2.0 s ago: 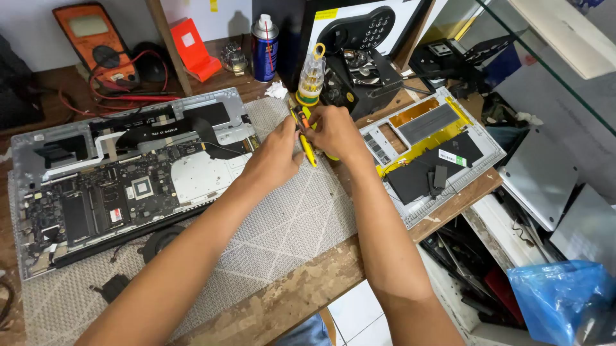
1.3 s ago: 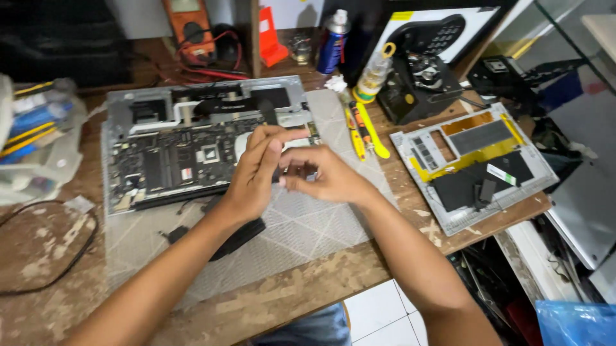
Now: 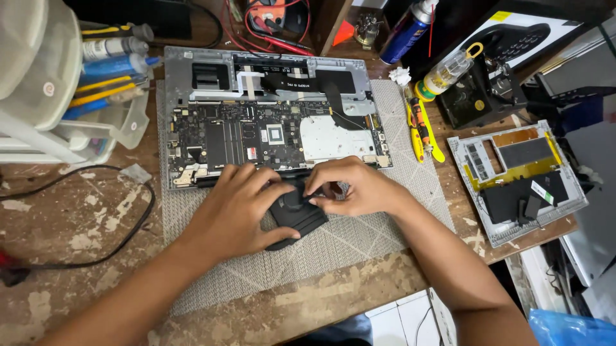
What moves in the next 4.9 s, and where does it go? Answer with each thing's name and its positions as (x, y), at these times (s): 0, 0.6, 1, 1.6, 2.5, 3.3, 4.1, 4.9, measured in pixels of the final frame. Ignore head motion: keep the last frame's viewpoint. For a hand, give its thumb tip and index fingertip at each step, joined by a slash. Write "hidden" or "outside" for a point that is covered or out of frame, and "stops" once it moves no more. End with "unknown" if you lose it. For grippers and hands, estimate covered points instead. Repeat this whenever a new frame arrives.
small black brush: (325, 191) (320, 203) (323, 195) (326, 183) (335, 213) (336, 212) (331, 192) (320, 183)
left hand: (297, 239)/(288, 192) (295, 237)/(285, 195) (295, 239)/(284, 189) (292, 238)/(289, 175) (287, 219)/(285, 183) (284, 211)/(285, 186) (294, 229)/(290, 176) (288, 224)/(285, 185)
right hand: (317, 199)/(308, 197) (309, 208)/(298, 209) (297, 198)/(288, 197) (324, 188)/(297, 166) (325, 212)/(323, 215) (329, 208)/(328, 213) (322, 196)/(312, 189) (309, 186)/(299, 185)

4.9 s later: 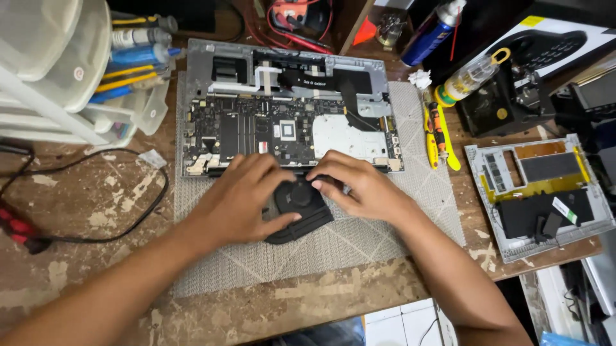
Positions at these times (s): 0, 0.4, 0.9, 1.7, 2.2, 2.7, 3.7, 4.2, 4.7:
black laptop cooling fan with heat pipe: (299, 207) (304, 206) (306, 213) (307, 213) (305, 212) (301, 215) (304, 212) (307, 216) (306, 221)
small black brush: (327, 181) (334, 174) (345, 197) (346, 204) (345, 210) hidden hidden hidden hidden
left hand: (293, 219)/(293, 180) (303, 243)/(295, 182) (303, 250)/(301, 189) (302, 238)/(300, 190) (307, 227)/(299, 174) (257, 186)/(278, 168) (288, 217)/(289, 182) (291, 220)/(286, 194) (290, 220)/(281, 197)
right hand: (316, 183)/(306, 181) (329, 179)/(321, 179) (343, 203)/(333, 203) (342, 211)/(334, 212) (342, 221)/(336, 221) (308, 187)/(298, 185) (317, 184)/(310, 186) (306, 192)/(299, 192) (306, 203)/(299, 205)

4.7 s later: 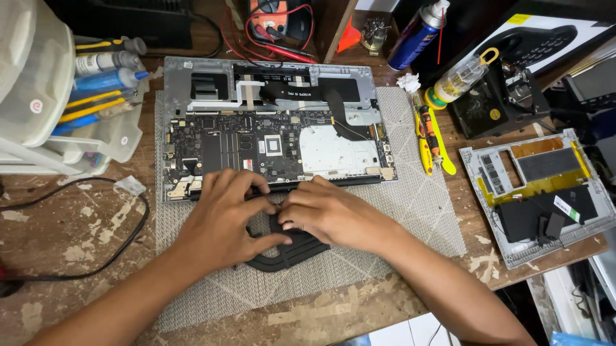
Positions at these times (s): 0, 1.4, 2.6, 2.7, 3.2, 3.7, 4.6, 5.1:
left hand: (280, 241)/(269, 216) (287, 255)/(272, 212) (286, 243)/(275, 199) (283, 237)/(275, 199) (261, 207)/(269, 201) (275, 273)/(278, 221) (284, 283)/(283, 240) (283, 283)/(280, 237)
right hand: (294, 223)/(287, 225) (306, 212)/(297, 213) (307, 234)/(300, 238) (298, 235)/(289, 236) (311, 197)/(305, 199) (296, 247)/(289, 248) (311, 253)/(307, 254) (318, 254)/(312, 259)

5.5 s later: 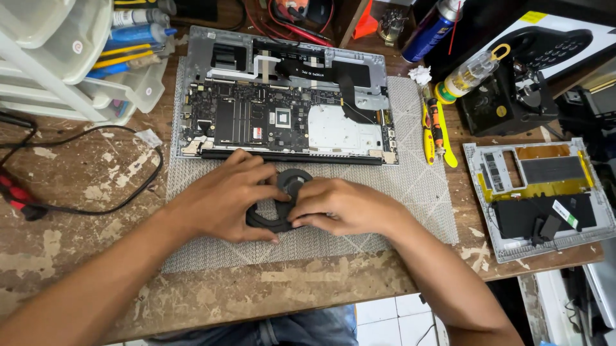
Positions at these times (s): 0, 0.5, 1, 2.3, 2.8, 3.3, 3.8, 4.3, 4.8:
black laptop cooling fan with heat pipe: (286, 203) (290, 203) (287, 204) (286, 215) (284, 215) (274, 225) (282, 219) stops
left hand: (276, 244)/(280, 203) (275, 243)/(280, 202) (275, 240)/(279, 202) (270, 251)/(281, 208) (255, 236)/(265, 181) (254, 239)/(257, 191) (255, 243)/(255, 192) (258, 240)/(257, 190) (261, 220)/(257, 190)
right hand: (299, 222)/(291, 227) (317, 216)/(306, 220) (309, 230)/(303, 236) (317, 219)/(309, 222) (311, 221)/(301, 223) (267, 227)/(257, 224) (275, 184)/(270, 185) (286, 184)/(278, 183) (283, 186)/(278, 187)

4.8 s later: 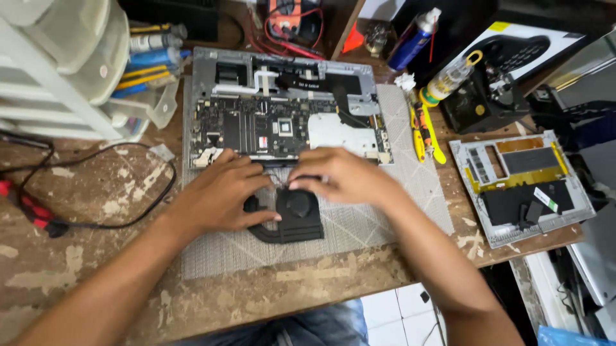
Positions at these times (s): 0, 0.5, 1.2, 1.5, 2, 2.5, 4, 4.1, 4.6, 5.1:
left hand: (274, 220)/(268, 193) (278, 212)/(269, 193) (276, 199)/(273, 190) (273, 195)/(273, 190) (275, 197)/(274, 194) (280, 218)/(283, 208) (268, 198)/(279, 195) (268, 200)/(279, 195) (268, 200)/(277, 198) (266, 198)/(274, 195)
right hand: (294, 186)/(290, 187) (284, 193)/(278, 193) (307, 185)/(301, 187) (315, 182)/(312, 185) (316, 188)/(313, 191) (315, 192)/(314, 196) (318, 212)/(309, 214) (318, 217)/(307, 220) (300, 221)/(292, 224) (294, 198)/(287, 197)

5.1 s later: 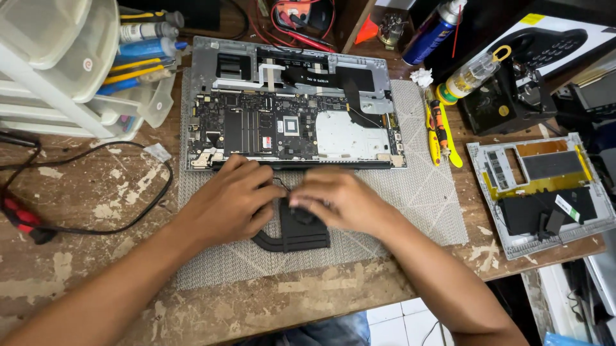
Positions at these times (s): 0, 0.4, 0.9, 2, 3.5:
right hand: (298, 205)/(290, 204) (299, 194)/(292, 193) (303, 186)/(299, 184) (291, 220)/(283, 222) (338, 203)/(328, 207)

